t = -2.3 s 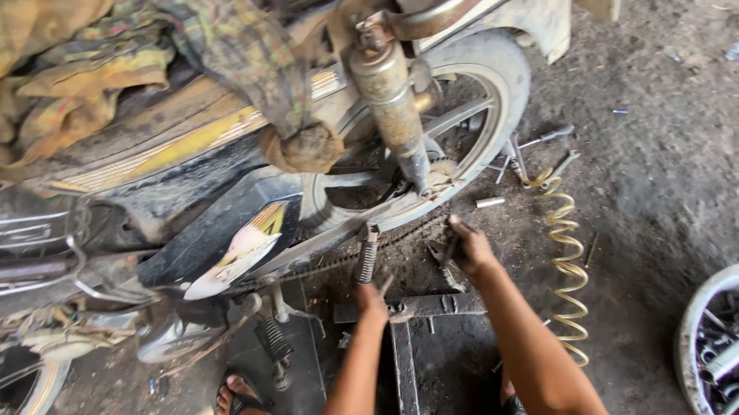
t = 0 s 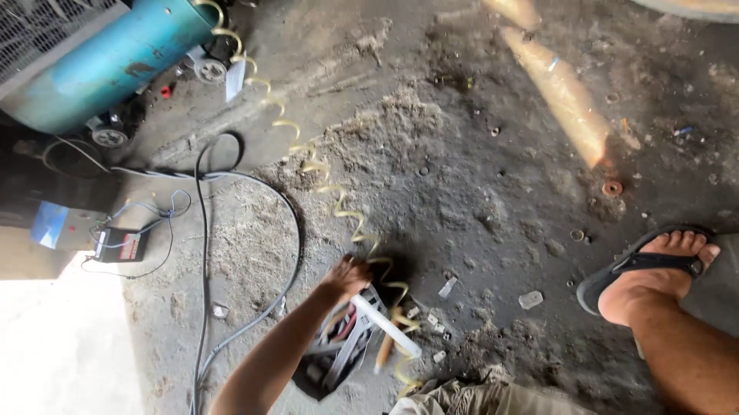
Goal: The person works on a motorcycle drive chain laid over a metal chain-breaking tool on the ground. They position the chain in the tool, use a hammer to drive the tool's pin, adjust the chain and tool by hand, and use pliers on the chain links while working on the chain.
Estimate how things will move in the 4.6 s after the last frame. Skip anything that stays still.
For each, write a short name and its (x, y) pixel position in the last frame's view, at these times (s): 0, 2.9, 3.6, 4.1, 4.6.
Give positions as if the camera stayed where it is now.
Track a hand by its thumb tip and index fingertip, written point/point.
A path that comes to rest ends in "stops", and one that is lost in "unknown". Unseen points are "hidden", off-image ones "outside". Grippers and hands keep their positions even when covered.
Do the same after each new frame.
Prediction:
black open tool container: (341, 346) (381, 262) (379, 267) (370, 259) (376, 275)
left hand: (363, 283)/(368, 278) (344, 272)/(339, 258) (346, 274)/(343, 260) (333, 264)/(329, 257) (473, 260)/(469, 256)

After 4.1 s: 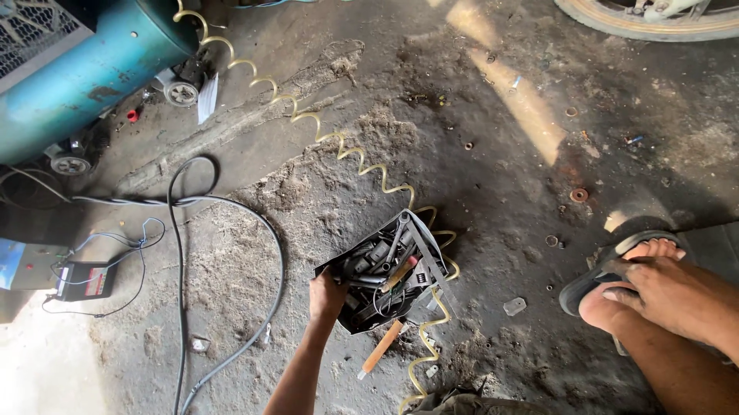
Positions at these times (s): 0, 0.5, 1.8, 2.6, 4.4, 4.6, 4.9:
black open tool container: (382, 273) (390, 287) hidden hidden hidden hidden hidden
small metal punch: hidden (489, 255) outside hidden hidden hidden hidden
left hand: (345, 280)/(342, 273) (486, 271)/(482, 267) outside outside unknown
right hand: (618, 297)/(623, 275) (572, 264)/(558, 241) outside outside outside outside outside

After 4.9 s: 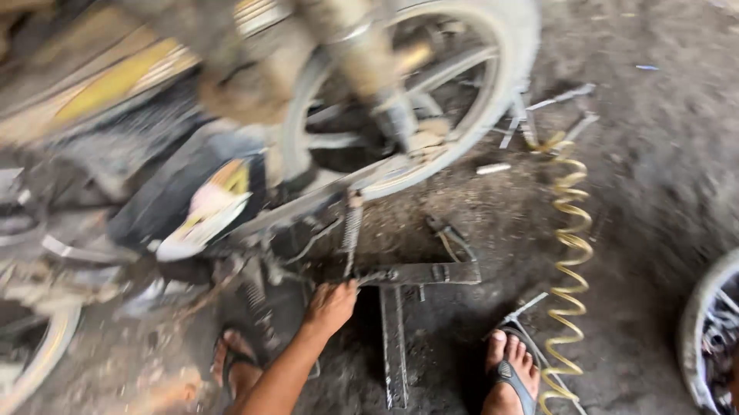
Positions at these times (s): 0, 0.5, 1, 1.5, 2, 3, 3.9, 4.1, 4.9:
motorcycle drive chain: (323, 236) (333, 229) (326, 232) (327, 230) (323, 229) (319, 219) (322, 230) stops
metal-handled hammer: (630, 299) (441, 289) (398, 286) (401, 253) (417, 276) (406, 297) (417, 297) (422, 312) (419, 291)
left hand: (348, 293)/(349, 287) (352, 292)/(357, 278) (353, 294)/(357, 282) (349, 292)/(358, 278) (362, 303)/(366, 288) (357, 297)/(361, 286) (364, 307)/(366, 299) (364, 308)/(368, 298) (369, 305)/(372, 294)
right hand: (495, 339)/(512, 334) (453, 315)/(461, 301) (410, 315)/(421, 306) (405, 275)/(416, 266) (421, 299)/(433, 294) (412, 328)/(422, 315) (417, 319)/(426, 312) (413, 334)/(419, 312) (428, 323)/(442, 318)

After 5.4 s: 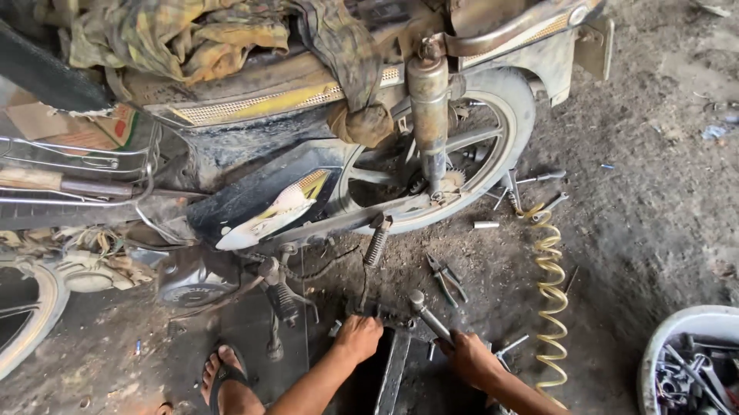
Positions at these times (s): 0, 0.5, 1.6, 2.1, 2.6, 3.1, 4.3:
motorcycle drive chain: (344, 256) (344, 257) (343, 252) (343, 253) (343, 250) (340, 251) (327, 246)
metal-handled hammer: (432, 319) (418, 329) (435, 304) (422, 320) (422, 302) (419, 298) (455, 284)
left hand: (372, 331)/(373, 327) (372, 336)/(372, 335) (377, 328)/(378, 322) (381, 324)/(381, 320) (378, 330)/(383, 316) (379, 329)/(381, 318) (361, 319)/(362, 310)
right hand: (439, 342)/(449, 342) (431, 350)/(439, 348) (437, 328)/(445, 315) (429, 340)/(438, 335) (434, 330)/(439, 322) (432, 326)/(439, 323) (454, 298)/(466, 296)

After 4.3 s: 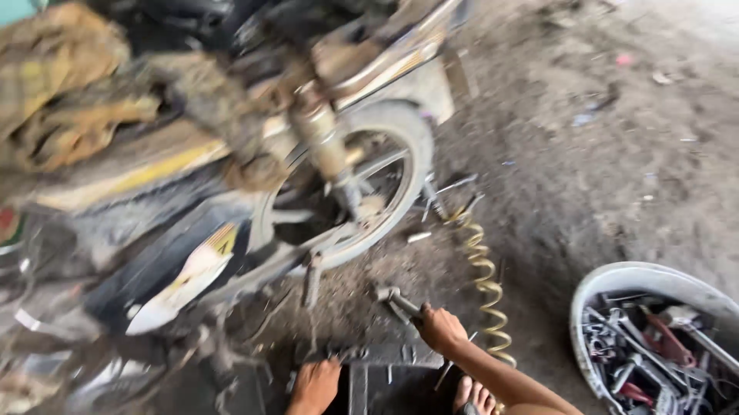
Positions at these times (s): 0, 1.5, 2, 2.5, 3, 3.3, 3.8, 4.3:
motorcycle drive chain: (283, 302) (284, 322) (287, 319) (279, 352) (266, 341) (273, 339) (290, 348) (270, 366)
T-shaped metal chain-breaking tool: (360, 355) (360, 355) (360, 355) (360, 355) (361, 356) (363, 373) (389, 343) (363, 336)
metal-handled hammer: (406, 307) (430, 310) (460, 288) (463, 301) stops
left hand: (334, 368)/(333, 357) (344, 370)/(338, 366) (350, 364)/(338, 359) (349, 325)/(343, 313) (331, 320)/(328, 320) (333, 322)/(332, 321) (382, 410)/(373, 405) (368, 339)/(365, 334)
right hand: (415, 320)/(426, 314) (443, 321)/(447, 311) (467, 304)/(467, 289) (437, 342)/(436, 326) (413, 381)/(414, 353) (410, 405)/(413, 375) (438, 370)/(438, 344) (407, 352)/(410, 328)

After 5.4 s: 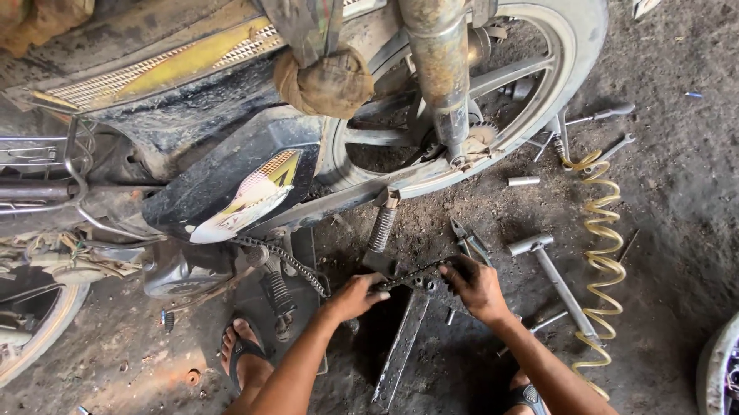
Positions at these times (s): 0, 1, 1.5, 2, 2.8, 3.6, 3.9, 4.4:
motorcycle drive chain: (321, 290) (318, 291) (346, 255) (331, 250) (334, 264) (324, 265) (336, 265) (347, 269)
pliers: (468, 242) (468, 242) (468, 242) (468, 242) (468, 242) (467, 238) (468, 245) (475, 286)
left hand: (388, 295)/(387, 276) (349, 324)/(350, 300) (352, 253)/(346, 246) (380, 217)/(385, 200) (389, 245)/(371, 219) (384, 260)/(362, 238) (407, 269)/(406, 251) (472, 302)/(451, 274)
right hand: (440, 271)/(444, 265) (439, 296)/(440, 293) (446, 274)/(439, 277) (422, 273)/(420, 278) (416, 272)/(420, 269) (468, 245)/(484, 225) (477, 248)/(486, 241) (488, 311)/(477, 287)

